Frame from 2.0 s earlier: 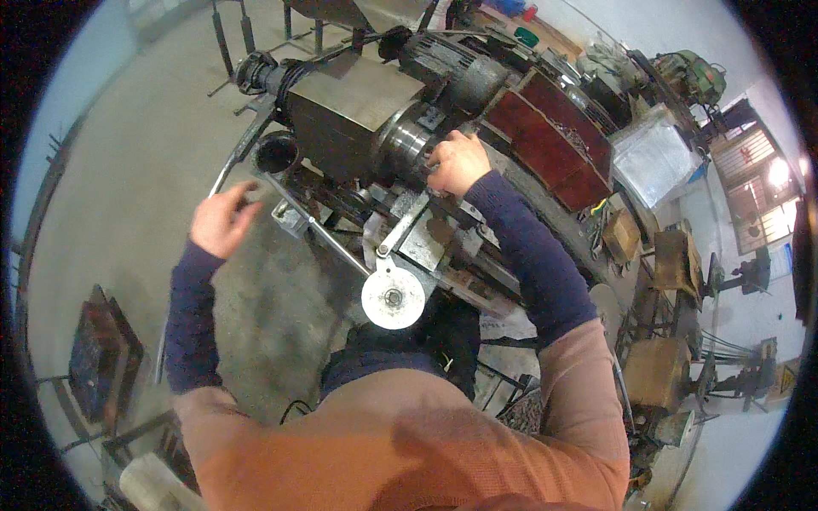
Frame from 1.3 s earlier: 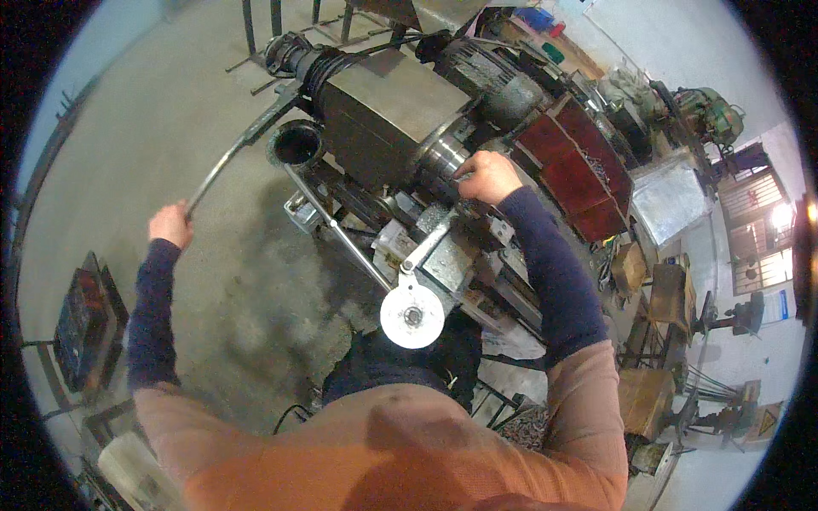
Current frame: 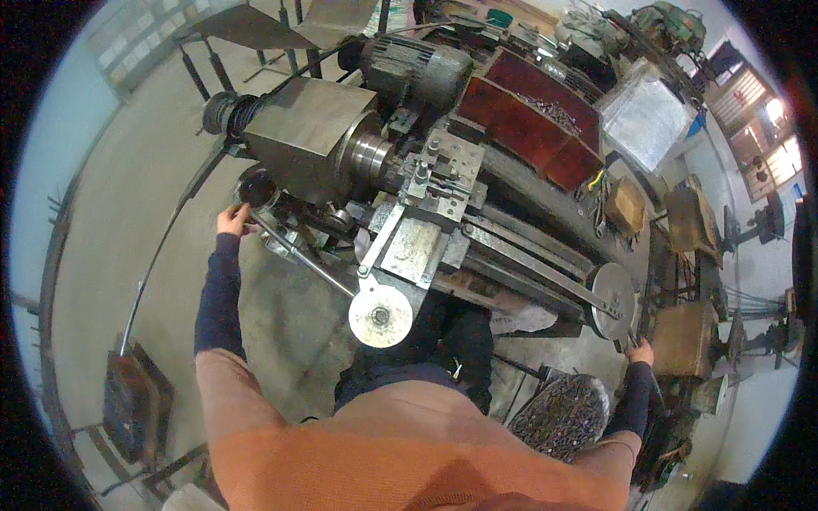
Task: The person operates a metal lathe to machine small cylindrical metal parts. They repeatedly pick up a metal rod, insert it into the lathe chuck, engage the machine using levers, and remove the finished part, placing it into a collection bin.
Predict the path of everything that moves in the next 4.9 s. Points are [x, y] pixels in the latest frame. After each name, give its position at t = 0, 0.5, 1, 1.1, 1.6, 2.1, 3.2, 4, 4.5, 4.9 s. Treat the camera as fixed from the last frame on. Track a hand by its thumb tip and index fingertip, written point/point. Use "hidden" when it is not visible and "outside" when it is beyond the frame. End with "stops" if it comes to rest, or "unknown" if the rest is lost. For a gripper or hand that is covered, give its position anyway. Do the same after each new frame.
steel feed lever with pale disc: [313, 266] [299, 290] [294, 338] [297, 341] [299, 319] [295, 314] [302, 296] [310, 274] stops
steel feed lever with large grey disc: [634, 342] [627, 348] [623, 362] [621, 362] [619, 365] [614, 368] [630, 341] [612, 354] [634, 332] [642, 344]
left hand: [249, 207]/[246, 206] [222, 253]/[222, 249] [217, 339]/[216, 334] [217, 341]/[216, 335] [216, 302]/[215, 294] [216, 296]/[214, 285] [235, 251]/[230, 255] [254, 216]/[241, 214] [261, 214]/[246, 213] [258, 247]/[246, 238]
right hand: [629, 349]/[641, 338] [628, 378]/[637, 380] [620, 402]/[623, 406] [614, 406]/[618, 409] [609, 407]/[616, 411] [600, 408]/[611, 413] [634, 363]/[641, 365] [607, 389]/[615, 395] [643, 347]/[648, 349] [591, 375]/[605, 366]

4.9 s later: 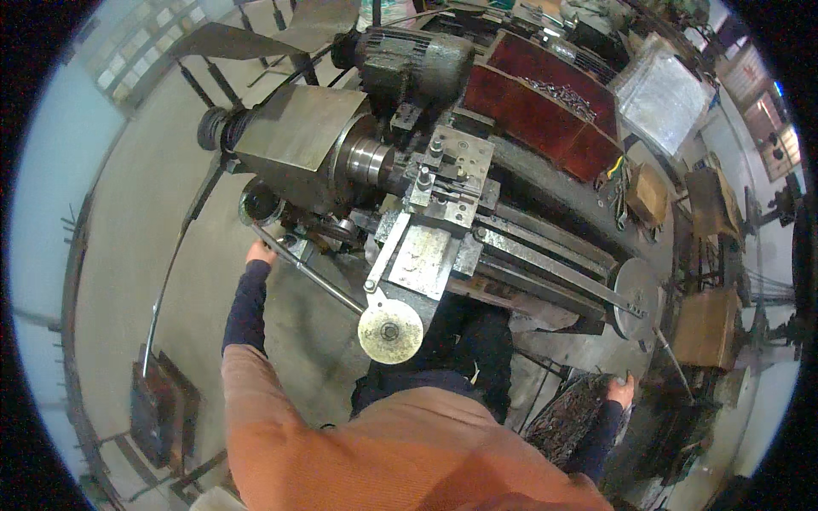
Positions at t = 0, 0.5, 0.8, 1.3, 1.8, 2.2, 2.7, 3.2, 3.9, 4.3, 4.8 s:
long curved steel clamping lever: [176, 250] [176, 250] [176, 250] [191, 256] [203, 274] [199, 249] [199, 208] [194, 223] [198, 287] [198, 287] [187, 271]
small cylindrical metal part: hidden [402, 168] [402, 168] [386, 163] [542, 124] hidden hidden hidden hidden hidden hidden
small cylindrical metal part: hidden hidden hidden hidden hidden hidden [566, 427] [574, 413] [518, 293] [502, 277] [430, 153]
left hand: [275, 250]/[264, 241] [304, 246]/[298, 239] [277, 254]/[274, 246] [186, 279]/[181, 291] [206, 293]/[196, 295] [197, 280]/[178, 272] [181, 256]/[172, 262] [187, 257]/[179, 257] [488, 325]/[489, 311] [476, 311]/[467, 312] [208, 255]/[206, 235]
right hand: [614, 380]/[629, 371] [627, 349]/[635, 334] [565, 228]/[567, 197] [399, 184]/[400, 169] [536, 143]/[535, 133] [647, 300]/[653, 278] [576, 440]/[584, 432] [574, 425]/[582, 426] [529, 373]/[523, 338] [501, 348]/[481, 322] [421, 181]/[419, 170]

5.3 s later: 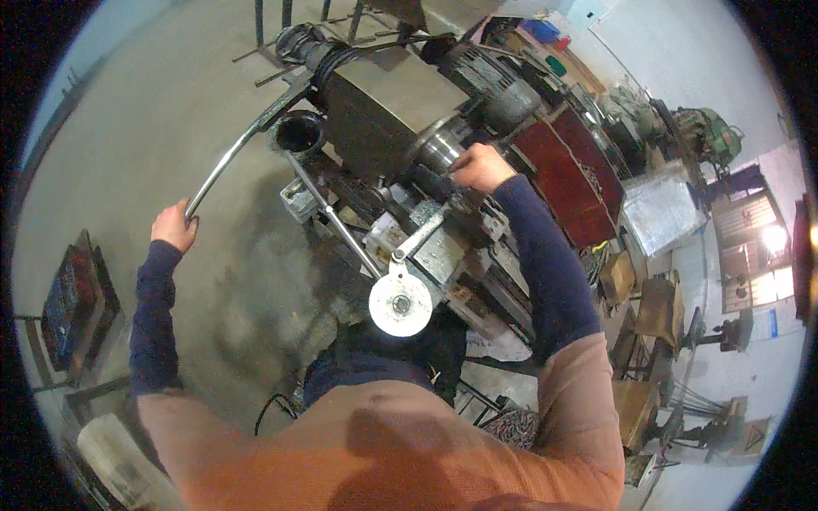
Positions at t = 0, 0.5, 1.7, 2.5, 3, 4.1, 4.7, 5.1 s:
long curved steel clamping lever: [204, 192] [173, 148] stops
steel feed lever with pale disc: [343, 230] [343, 230] [343, 230] [345, 234] [340, 244] [341, 235] [338, 237] [325, 230]
steel feed lever with large grey disc: [604, 408] [604, 408] [604, 408] [591, 400] [565, 415] [579, 403] [562, 417] [581, 407]
steel tool slide with cutter blocks: [445, 240] [445, 240] [445, 240] [459, 218] [450, 214] stops
small cylindrical metal part: [454, 166] [462, 178] [429, 173] hidden hidden hidden hidden hidden
left hand: [191, 221]/[185, 206] [148, 164]/[150, 156] [284, 188]/[277, 182] [274, 166]/[267, 162] [290, 164]/[284, 165] [292, 156]/[292, 162] [298, 161]/[299, 167] [275, 161]/[271, 163]
right hand: [457, 175]/[460, 168] [461, 180]/[459, 170] [578, 402]/[581, 393] [583, 414]/[594, 411] [548, 444]/[554, 450] [574, 424]/[578, 430] [548, 440]/[549, 450] [577, 425]/[583, 429]

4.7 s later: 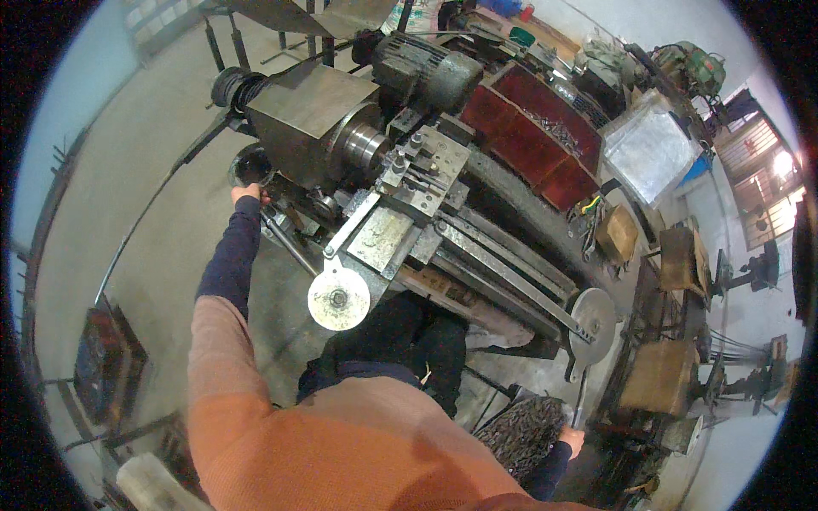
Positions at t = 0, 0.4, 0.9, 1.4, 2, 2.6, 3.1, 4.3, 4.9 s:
long curved steel clamping lever: [148, 207] [148, 207] [148, 207] [148, 207] [148, 207] [148, 207] [148, 207] [147, 195] [172, 222]
steel feed lever with pale disc: [290, 247] [287, 243] [257, 300] [261, 288] [261, 283] [260, 287] [243, 290] stops
steel feed lever with large grey disc: [580, 397] [604, 382] [586, 394] [584, 394] [585, 395] [587, 384] [613, 373] [611, 380] [611, 380]
steel tool slide with cutter blocks: [409, 201] [409, 198] [403, 215] [408, 216] [405, 215] [401, 206] [401, 217] [393, 204] [393, 204]
small cylindrical metal part: hidden hidden hidden hidden hidden hidden hidden [389, 156] [411, 157]
left hand: [258, 186]/[261, 191] [242, 190]/[240, 193] [192, 283]/[191, 284] [195, 262]/[191, 262] [197, 258]/[194, 261] [189, 267]/[190, 270] [200, 236]/[194, 230] [138, 196]/[132, 197] [171, 245]/[160, 259]
right hand: [569, 425]/[572, 435] [602, 402]/[610, 406] [575, 426]/[580, 433] [567, 428]/[573, 436] [573, 427]/[578, 434] [576, 400]/[590, 398] [611, 379]/[623, 378] [397, 152]/[392, 142] [390, 155]/[395, 146]

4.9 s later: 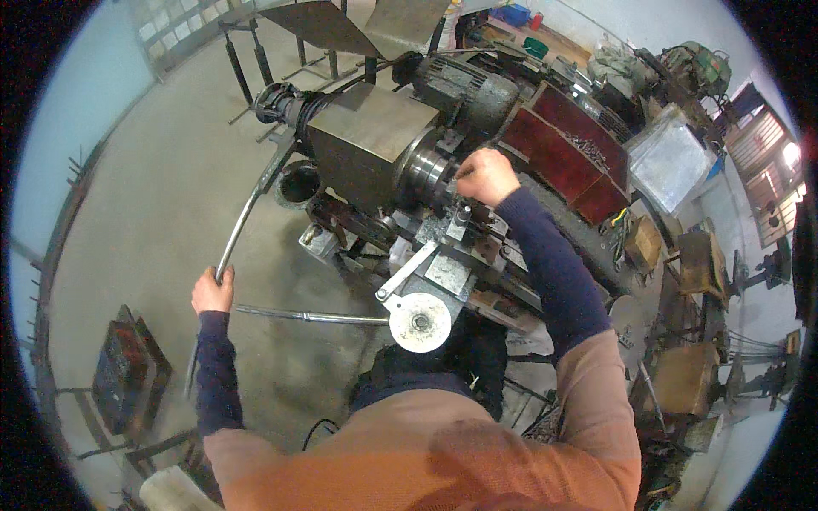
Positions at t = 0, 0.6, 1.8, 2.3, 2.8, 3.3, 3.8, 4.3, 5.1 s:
long curved steel clamping lever: [231, 245] [226, 251] [226, 251] [226, 251] [226, 251] [226, 251] [195, 227] stops
small cylindrical metal part: [456, 178] [477, 276] [467, 280] [459, 269] [444, 215] [443, 182] [447, 184] [449, 182] hidden
left hand: [231, 268]/[217, 281] [467, 270]/[471, 281] [468, 276]/[464, 291] [459, 268]/[453, 268] [404, 228]/[402, 223] [198, 270]/[190, 264] [176, 252]/[175, 242] [253, 207]/[251, 198] [249, 276]/[245, 271]
right hand: [461, 186]/[464, 177] [485, 307]/[483, 296] [485, 311]/[472, 286] [477, 300]/[462, 276] [470, 223]/[460, 210] [452, 189]/[448, 182] [452, 193]/[452, 187] [503, 203]/[499, 183] [642, 392]/[650, 381]

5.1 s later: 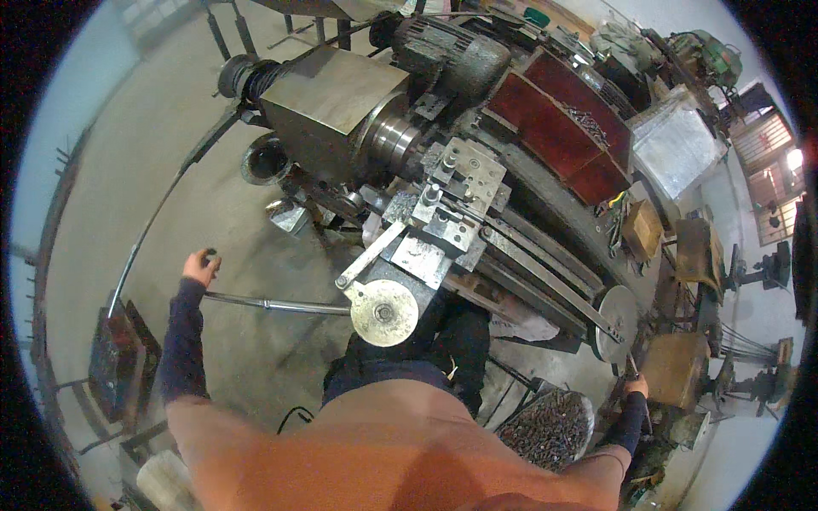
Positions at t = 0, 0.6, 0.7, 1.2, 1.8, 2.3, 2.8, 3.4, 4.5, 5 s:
long curved steel clamping lever: [159, 211] [159, 211] [159, 211] [159, 211] [159, 211] [159, 211] [159, 211] [159, 211] [159, 211] [177, 241]
steel feed lever with pale disc: [297, 307] [300, 306] [303, 303] [303, 297] [307, 300] [323, 267] [321, 264] [316, 254] stops
steel feed lever with large grey disc: [633, 367] [608, 385] [606, 384] [602, 384] [607, 387] [603, 384] [601, 379] [624, 374] [598, 407] hidden
steel tool slide with cutter blocks: [446, 217] [446, 213] [448, 213] [447, 210] [440, 208] [439, 206] [434, 202] [446, 201] stops
left hand: [221, 258]/[218, 252] [207, 279]/[207, 274] [206, 274]/[207, 268] [208, 263]/[209, 254] [222, 261]/[227, 261] [274, 195]/[277, 195] [274, 191]/[276, 192] [266, 192]/[265, 193] [237, 199]/[231, 191] [187, 245]/[179, 253]
right hand: [630, 384]/[640, 373] [595, 406]/[603, 403] [593, 406]/[600, 404] [589, 405]/[594, 405] [596, 407]/[606, 408] [596, 403]/[599, 407] [590, 399]/[597, 404] [604, 379]/[624, 376] [520, 219]/[517, 192] [417, 163]/[416, 153]

